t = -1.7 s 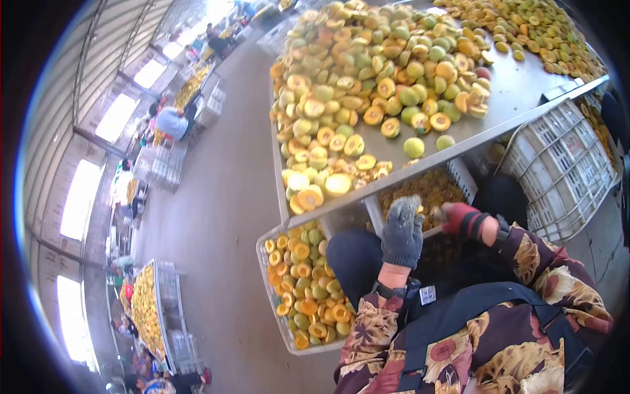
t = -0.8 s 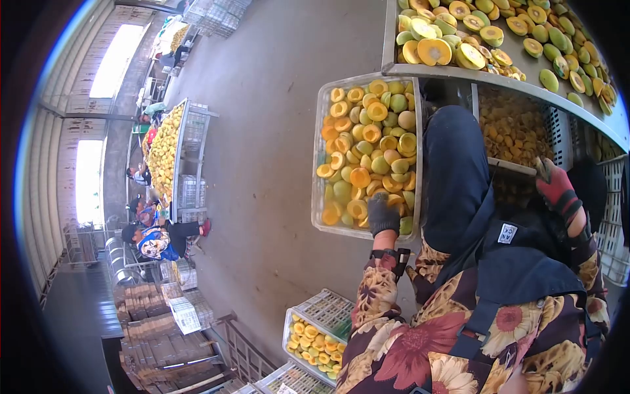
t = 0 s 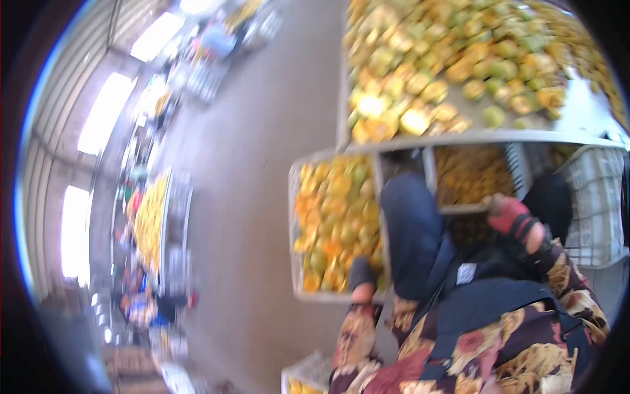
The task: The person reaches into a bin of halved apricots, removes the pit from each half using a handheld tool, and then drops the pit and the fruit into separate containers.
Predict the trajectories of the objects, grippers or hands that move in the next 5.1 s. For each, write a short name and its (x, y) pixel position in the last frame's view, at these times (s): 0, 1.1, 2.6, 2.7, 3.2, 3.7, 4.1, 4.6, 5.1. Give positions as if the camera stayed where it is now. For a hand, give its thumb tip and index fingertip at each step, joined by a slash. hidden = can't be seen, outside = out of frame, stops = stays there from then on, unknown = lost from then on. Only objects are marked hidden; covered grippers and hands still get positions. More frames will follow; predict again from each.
metal pitting tool: (488, 203) (500, 183) (501, 179) (497, 185) (486, 196) (485, 202) (480, 207) (486, 199) (496, 178)
apricot half: hidden (492, 56) (470, 168) (471, 174) (472, 188) (474, 191) (472, 194) (480, 186) (455, 171)
left hand: (374, 268)/(368, 262) (510, 81)/(501, 58) (448, 154)/(470, 149) (450, 157)/(474, 155) (452, 167)/(480, 170) (450, 166)/(478, 170) (457, 163)/(476, 174) (467, 149)/(487, 166) (426, 147)/(456, 149)
right hand: (489, 217)/(491, 205) (501, 196)/(505, 191) (500, 199)/(505, 183) (498, 206)/(504, 190) (488, 217)/(496, 200) (484, 226)/(483, 219) (481, 228)/(478, 231) (489, 214)/(499, 225) (499, 191)/(502, 186)

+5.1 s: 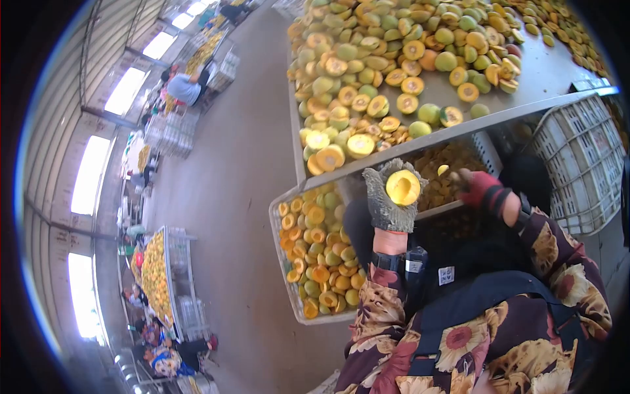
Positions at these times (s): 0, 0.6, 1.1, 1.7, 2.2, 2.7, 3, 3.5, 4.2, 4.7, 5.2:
metal pitting tool: (455, 176) (457, 190) (463, 193) (460, 193) (456, 194) (461, 186) (473, 158) (436, 179) (430, 196) (430, 204) (430, 206)
apricot half: (403, 187) (349, 297) (351, 296) hidden hidden hidden hidden hidden hidden hidden hidden
apricot half: (412, 85) (412, 85) (412, 85) (412, 85) (412, 85) (401, 72) (422, 110) (420, 176) (415, 188) (419, 193) (418, 196)
left hand: (366, 173)/(396, 166) (352, 300)/(339, 293) (350, 308)/(342, 296) (338, 231)/(327, 224) (425, 91)/(419, 83) (418, 87)/(411, 78) (422, 101)/(423, 101) (412, 166)/(421, 156) (420, 179)/(419, 173) (413, 200)/(422, 193) (409, 191)/(419, 187)
right hand: (460, 189)/(463, 182) (460, 196)/(463, 189) (466, 204)/(466, 192) (468, 193)/(469, 192) (462, 209)/(465, 199) (466, 199)/(469, 190) (475, 176)/(478, 163) (442, 202)/(447, 186) (430, 219)/(428, 211) (432, 224)/(430, 212) (442, 223)/(440, 230)

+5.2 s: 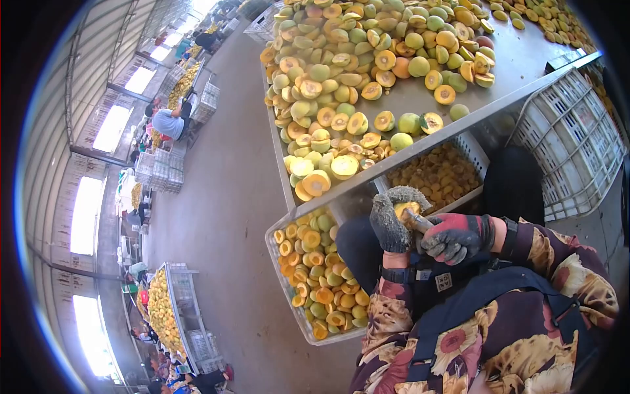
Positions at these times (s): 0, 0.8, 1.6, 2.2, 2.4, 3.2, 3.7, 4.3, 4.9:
metal pitting tool: (418, 221) (424, 216) hidden hidden hidden (440, 201) (447, 194) (433, 196) (416, 198)
apricot half: (407, 211) (415, 202) (308, 319) (347, 316) hidden hidden hidden hidden hidden
apricot half: (371, 91) (371, 91) (371, 91) (371, 91) (371, 91) (371, 91) (370, 95) (437, 164) (402, 198)
left hand: (396, 208)/(407, 202) (397, 185)/(415, 187) (312, 316)/(305, 308) (362, 310)/(353, 312) (361, 308)/(347, 309) (364, 116)/(354, 112) (373, 93)/(372, 78) (423, 160)/(414, 151) (364, 199)/(389, 183)
right hand: (432, 236)/(431, 243) (432, 234)/(436, 239) (452, 205)/(450, 198) (451, 206)/(444, 196) (455, 192)/(450, 181) (448, 213)/(450, 203) (453, 206)/(455, 197) (450, 180)/(446, 169) (428, 214)/(427, 199)

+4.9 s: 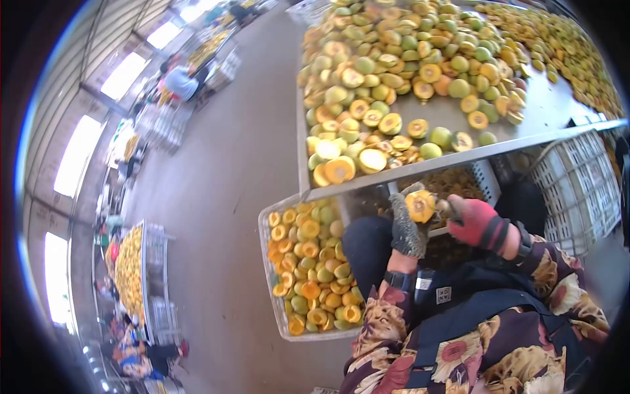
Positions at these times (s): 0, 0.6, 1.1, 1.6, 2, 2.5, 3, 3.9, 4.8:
metal pitting tool: (443, 206) (439, 214) (435, 219) (439, 225) (442, 232) (445, 224) (465, 198) (461, 212) (465, 212)
apricot half: (419, 206) (424, 212) (422, 214) (426, 216) (432, 221) (434, 216) (421, 205) hidden hidden
left hand: (393, 196)/(418, 186) (398, 198)/(423, 192) (411, 200)/(422, 196) (424, 203)/(429, 197) (432, 202)/(439, 204) (416, 193)/(440, 197) (406, 195)/(418, 186) (320, 234)/(301, 231) (445, 144)/(447, 123)
right hand: (451, 223)/(453, 209) (442, 230)/(447, 215) (440, 237)/(444, 224) (442, 245)/(440, 241) (443, 250)/(441, 248) (451, 234)/(459, 244) (463, 208)/(466, 207) (460, 225)/(463, 213) (468, 226)/(470, 216)

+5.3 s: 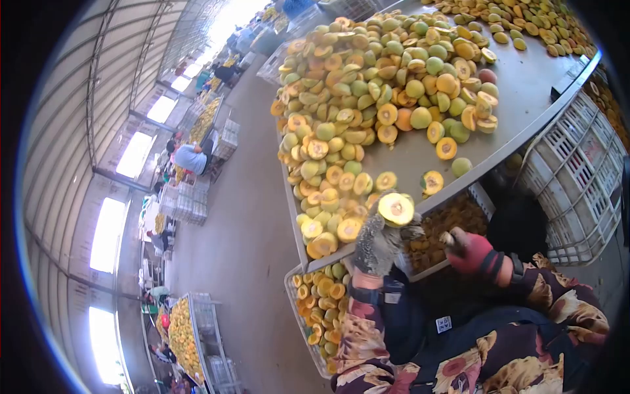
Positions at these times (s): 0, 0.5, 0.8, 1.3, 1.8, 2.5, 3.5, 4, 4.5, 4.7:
metal pitting tool: (446, 239) (414, 252) (412, 259) (410, 266) (408, 268) (407, 270) (405, 276) (405, 279) stops
green-skinned apricot half: (396, 209) (393, 257) (397, 259) (401, 259) (401, 259) (401, 257) (398, 260) hidden hidden hidden
left hand: (376, 217)/(392, 196) (389, 262)/(392, 243) (398, 263)/(395, 247) (411, 266)/(405, 252) (412, 271)/(407, 258) (408, 278)/(404, 264) (397, 282)/(390, 267) unknown
right hand: (449, 255)/(454, 244) (422, 272)/(427, 257) (416, 277)/(422, 261) (413, 286)/(418, 275) (411, 289)/(410, 279) (410, 290)/(408, 281) (408, 294)/(404, 284) (408, 298)/(402, 287) (411, 303)/(403, 290) (410, 304)/(402, 293)

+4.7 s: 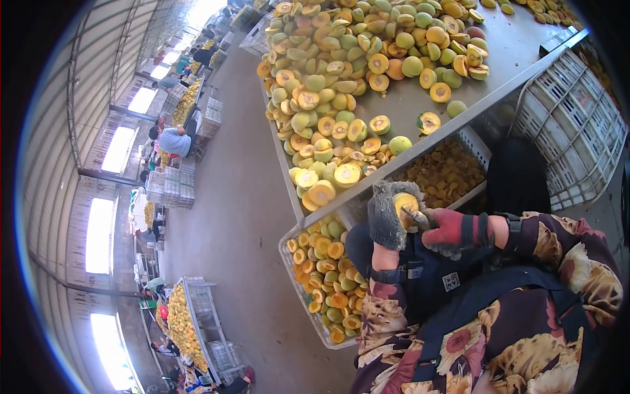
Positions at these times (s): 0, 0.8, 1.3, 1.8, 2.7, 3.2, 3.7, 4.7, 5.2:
metal pitting tool: (417, 217) (419, 225) (420, 222) (421, 222) (438, 187) (440, 186) (441, 185) (446, 195) (447, 194)
green-skinned apricot half: hidden hidden (408, 208) (410, 208) (397, 212) (307, 304) hidden hidden hidden
right hand: (423, 241)/(412, 232) (424, 245)/(424, 246) (425, 243)/(421, 236) (428, 230)/(435, 244) (449, 200)/(450, 188) (464, 192)/(463, 188) (449, 194)/(446, 183) (449, 210)/(446, 193) (450, 203)/(446, 188)

